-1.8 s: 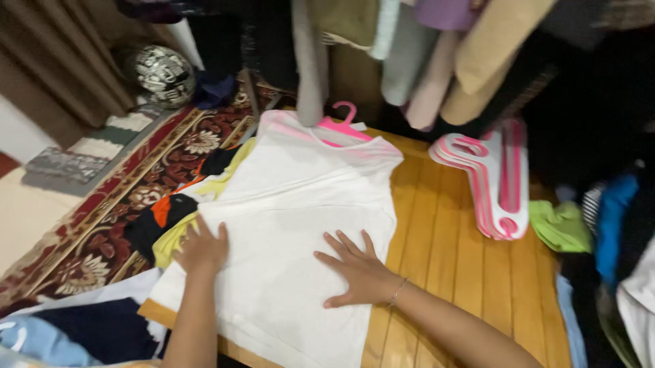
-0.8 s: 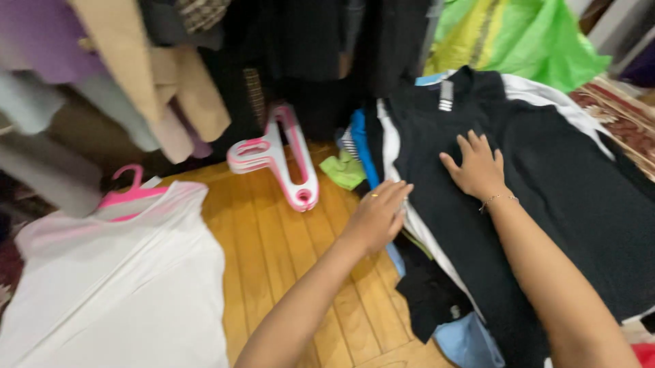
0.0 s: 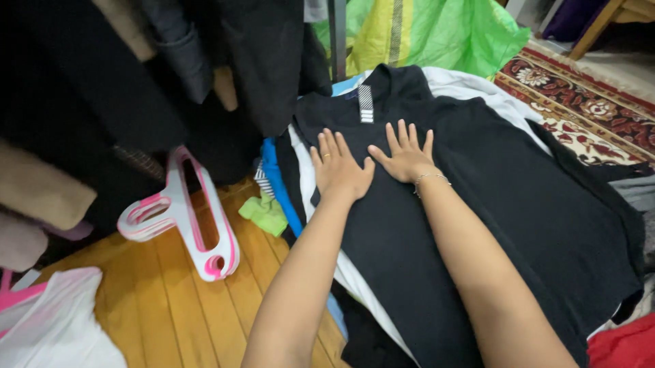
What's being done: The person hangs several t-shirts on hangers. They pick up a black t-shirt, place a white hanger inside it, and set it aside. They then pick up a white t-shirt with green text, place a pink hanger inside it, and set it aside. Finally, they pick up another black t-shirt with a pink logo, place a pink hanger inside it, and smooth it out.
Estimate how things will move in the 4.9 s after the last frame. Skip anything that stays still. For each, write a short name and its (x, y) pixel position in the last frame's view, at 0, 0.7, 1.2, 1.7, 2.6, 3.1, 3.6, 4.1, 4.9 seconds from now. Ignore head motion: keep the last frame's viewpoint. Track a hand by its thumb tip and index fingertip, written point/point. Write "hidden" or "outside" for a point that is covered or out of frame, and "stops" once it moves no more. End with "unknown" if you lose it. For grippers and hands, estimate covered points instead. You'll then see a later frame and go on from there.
black sleeveless t-shirt: (466, 210) (466, 210) (427, 194) (435, 210) (498, 244) (492, 265) (470, 278) (385, 327) (293, 347)
left hand: (368, 160)/(338, 135) (328, 121)/(307, 97) (304, 111)/(291, 95) (342, 117)/(347, 120) (345, 196)/(346, 190) (324, 252)/(324, 234) (247, 287)/(257, 267) outside/(185, 360) outside
right hand: (371, 146)/(388, 127) (376, 107)/(395, 83) (396, 90)/(396, 61) (401, 104)/(395, 60) (417, 180)/(407, 163) (408, 208)/(396, 191) (338, 277)/(334, 259) outside/(247, 345) (261, 320)/(269, 303)

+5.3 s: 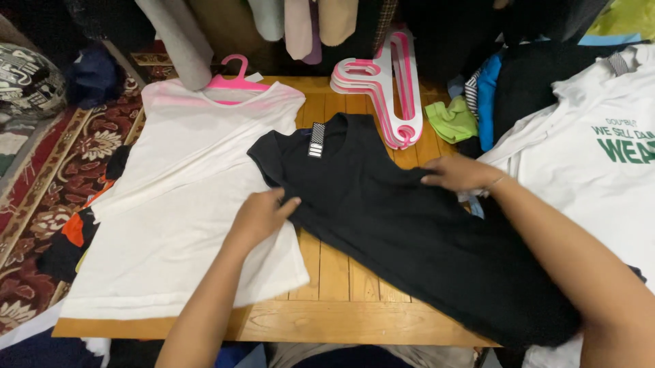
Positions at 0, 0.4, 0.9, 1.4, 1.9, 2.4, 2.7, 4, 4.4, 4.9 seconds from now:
black sleeveless t-shirt: (414, 225) (414, 219) (416, 217) (411, 219) (409, 210) (334, 161) (338, 179) (339, 237) stops
left hand: (298, 204)/(286, 211) (275, 173)/(269, 172) (260, 311)/(263, 226) (308, 216)/(281, 227) (274, 185)/(278, 191) (183, 125)/(166, 107) (203, 140)/(203, 123) (292, 227)/(284, 218) (404, 169)/(408, 156) (397, 156)/(391, 131)
right hand: (421, 180)/(417, 178) (456, 153)/(459, 163) (451, 160)/(453, 166) (450, 164)/(453, 166) (457, 147)/(457, 154) (479, 111)/(476, 121) (457, 111)/(468, 126) (424, 221)/(418, 224) (426, 168)/(419, 138) (425, 168)/(411, 132)

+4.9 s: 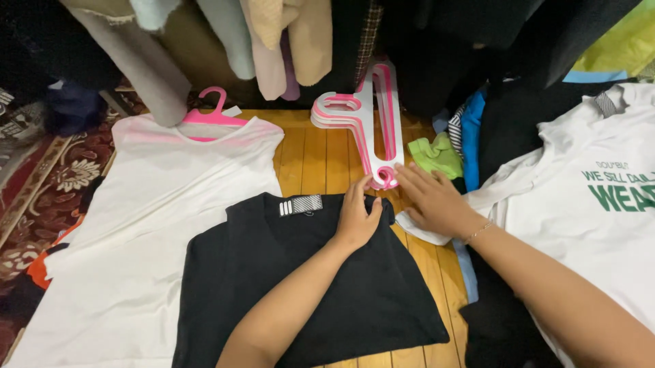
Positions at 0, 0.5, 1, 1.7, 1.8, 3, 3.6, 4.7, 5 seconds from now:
white plastic hanger: (366, 114) (368, 147) (348, 147) (364, 207) (376, 189) (341, 199) (299, 202) (292, 192) (290, 192)
left hand: (377, 201)/(371, 173) (354, 186)/(349, 168) (330, 183)/(332, 164) (262, 202)/(277, 204) (256, 203)/(257, 193) (264, 225)/(258, 197) (266, 218)/(255, 194) (268, 248)/(246, 192) (267, 248)/(246, 192)
right hand: (408, 212)/(392, 175) (399, 205)/(389, 195) (393, 222)/(391, 193) (413, 234)/(410, 180) (420, 223)/(419, 172) (373, 237)/(379, 188) (332, 239)/(336, 191) (343, 235)/(337, 238) (373, 228)/(369, 216)

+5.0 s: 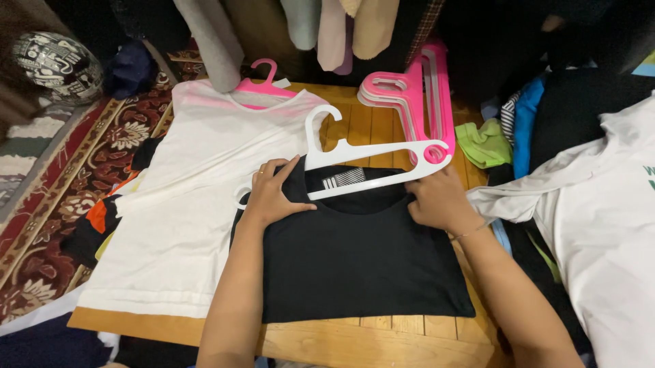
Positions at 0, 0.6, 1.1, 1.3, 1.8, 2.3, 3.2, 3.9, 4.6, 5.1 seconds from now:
white plastic hanger: (338, 160) (334, 156) (333, 156) (333, 162) (333, 172) (333, 170) (346, 178) (347, 177) (350, 179) (361, 175)
left hand: (313, 210)/(298, 156) (312, 207)/(293, 154) (311, 208)/(293, 153) (311, 212)/(295, 155) (315, 217)/(297, 157) (315, 215)/(298, 157) (324, 219)/(313, 161) (320, 220)/(314, 163) (329, 223)/(320, 164) (317, 208)/(305, 159)
right hand: (414, 203)/(410, 192) (436, 182)/(439, 170) (432, 175)/(436, 165) (438, 179)/(442, 167) (446, 192)/(446, 183) (447, 192)/(446, 183) (406, 182)/(403, 186) (409, 179)/(404, 184) (388, 199)/(390, 175) (406, 181)/(402, 171)

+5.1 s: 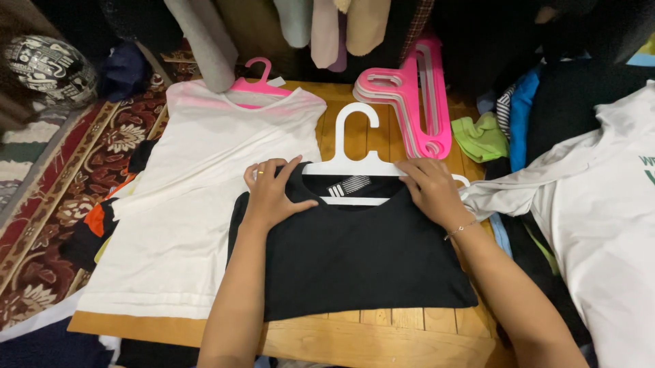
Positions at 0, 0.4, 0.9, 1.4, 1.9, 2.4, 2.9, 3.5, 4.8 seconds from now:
black sleeveless t-shirt: (353, 247) (351, 247) (352, 247) (352, 241) (346, 238) (311, 186) (290, 166) (288, 157) (295, 150)
white plastic hanger: (356, 172) (357, 172) (350, 170) (345, 170) (342, 162) (292, 98) (258, 98) (257, 88) (256, 85)
left hand: (313, 206)/(299, 157) (299, 181)/(302, 162) (288, 180)/(292, 166) (288, 180)/(288, 168) (206, 148)/(207, 131) (189, 175)/(248, 172) (184, 170)/(244, 175) (193, 169)/(241, 172) (279, 296)/(293, 284)
right hand: (402, 176)/(397, 167) (400, 178)/(398, 168) (413, 180)/(427, 166) (407, 210)/(403, 158) (398, 207)/(399, 160) (347, 138)/(348, 100) (292, 126)/(291, 96) (279, 111)/(285, 88) (376, 145)/(376, 144)

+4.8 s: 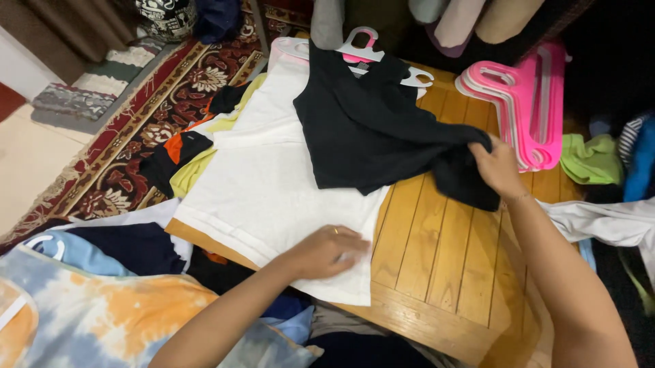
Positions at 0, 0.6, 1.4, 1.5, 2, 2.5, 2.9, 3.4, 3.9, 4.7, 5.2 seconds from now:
black sleeveless t-shirt: (379, 128) (388, 130) (309, 187) (306, 188) (400, 140) stops
white t-shirt with green text: (609, 223) (609, 223) (609, 223) (609, 223) (609, 223) (609, 223) (609, 223) (609, 223) outside outside outside
left hand: (356, 258)/(369, 251) (315, 123)/(308, 124) (196, 194)/(189, 185) (185, 194)/(184, 188) (249, 156)/(244, 147) (588, 202)/(592, 202) outside outside outside outside (572, 226)/(563, 225)
right hand: (472, 141)/(471, 140) (459, 159)/(462, 158) (380, 259)/(386, 254) (387, 268)/(374, 255) (432, 248)/(420, 237) outside outside outside outside outside outside

